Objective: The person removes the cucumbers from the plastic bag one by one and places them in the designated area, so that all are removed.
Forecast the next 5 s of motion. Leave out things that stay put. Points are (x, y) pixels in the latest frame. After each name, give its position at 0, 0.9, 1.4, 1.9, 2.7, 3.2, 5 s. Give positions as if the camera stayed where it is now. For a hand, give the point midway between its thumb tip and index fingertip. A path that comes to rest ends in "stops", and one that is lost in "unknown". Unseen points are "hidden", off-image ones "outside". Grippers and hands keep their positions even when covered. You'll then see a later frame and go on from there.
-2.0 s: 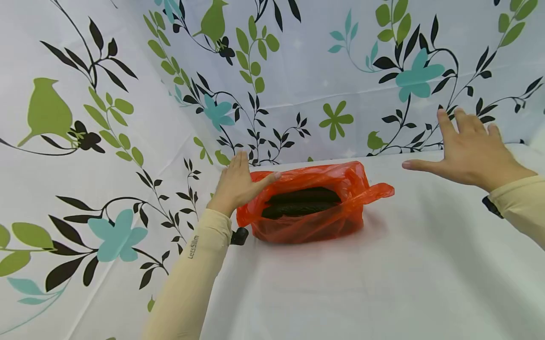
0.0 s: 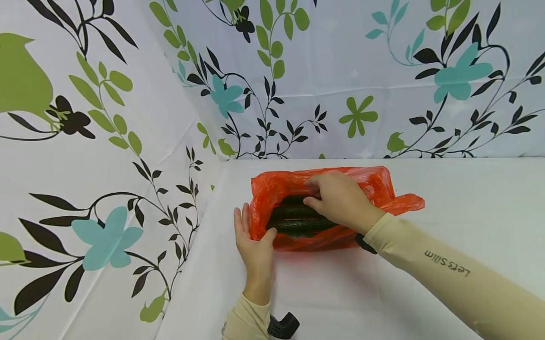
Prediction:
long dark green cucumber: (307, 229) (298, 234) (299, 236) (299, 237) (299, 238) (302, 232) (354, 159)
right hand: (299, 194) (296, 231) (299, 237) (302, 238) (300, 241) (303, 238) (343, 177)

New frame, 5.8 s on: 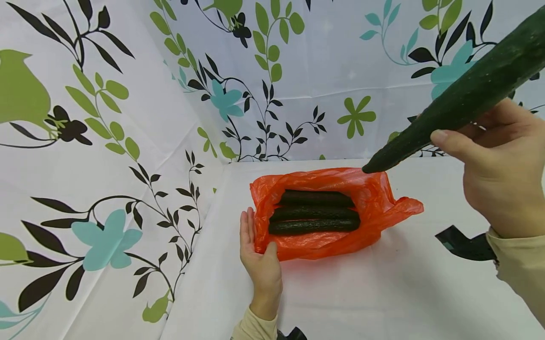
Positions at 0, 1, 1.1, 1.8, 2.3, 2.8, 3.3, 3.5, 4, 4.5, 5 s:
long dark green cucumber: (467, 98) (475, 121) (476, 125) (499, 135) (479, 151) (476, 162) (477, 170) (474, 173) (473, 177) (470, 180) (467, 181)
right hand: (435, 113) (458, 124) (462, 125) (468, 139) (471, 161) (460, 176) (457, 184) (455, 187) (456, 191) (456, 194) (454, 195)

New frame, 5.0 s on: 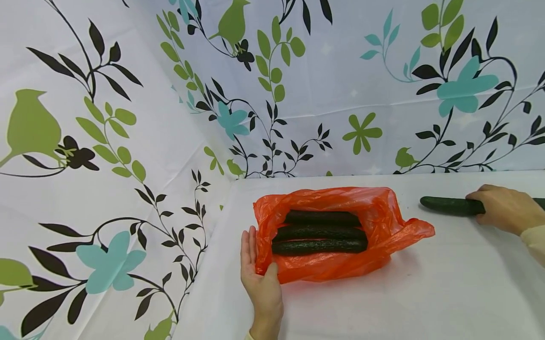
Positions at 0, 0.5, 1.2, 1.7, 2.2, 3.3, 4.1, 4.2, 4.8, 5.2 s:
long dark green cucumber: (473, 207) (472, 207) (490, 206) stops
long dark green cucumber: (319, 246) (319, 246) (319, 246) (319, 246) (319, 246) (319, 246) (319, 246) (319, 246) (307, 247) (305, 248)
right hand: (471, 212) (469, 210) (429, 177) (379, 169) (335, 158) (291, 184) (292, 235) (294, 237) (303, 246) (305, 246)

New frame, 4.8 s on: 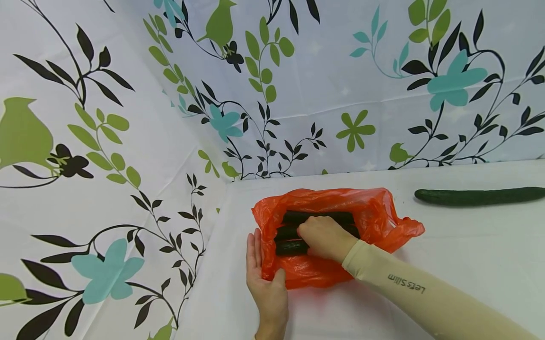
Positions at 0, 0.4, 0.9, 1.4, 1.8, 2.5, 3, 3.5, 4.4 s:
long dark green cucumber: (302, 246) (300, 248) (300, 248) (299, 248) (300, 253) (303, 254) (307, 249) (313, 248) (326, 236)
right hand: (301, 245) (303, 245) (304, 243) (306, 244) (307, 245) (308, 242) (312, 238) (319, 241) (324, 228)

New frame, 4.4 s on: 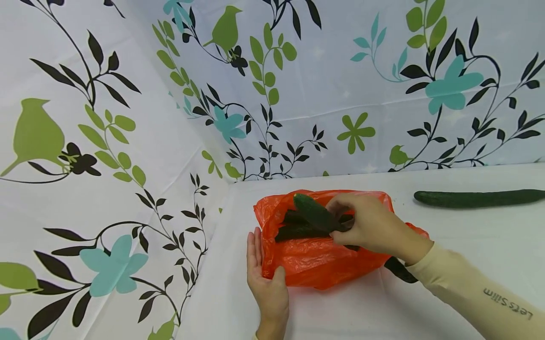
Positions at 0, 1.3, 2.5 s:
long dark green cucumber: (325, 220) (425, 132) (459, 153)
right hand: (324, 226) (399, 160) (453, 161)

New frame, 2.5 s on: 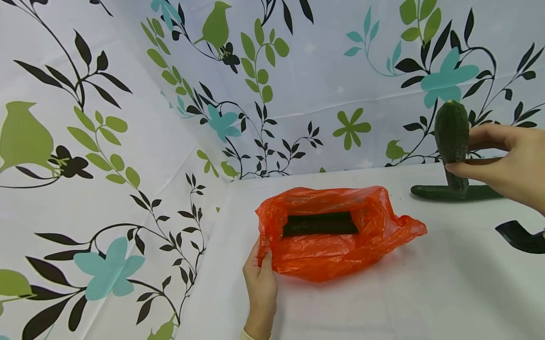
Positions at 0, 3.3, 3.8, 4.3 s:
long dark green cucumber: (454, 145) (472, 209) stops
right hand: (448, 154) (478, 211) (479, 210) (474, 204)

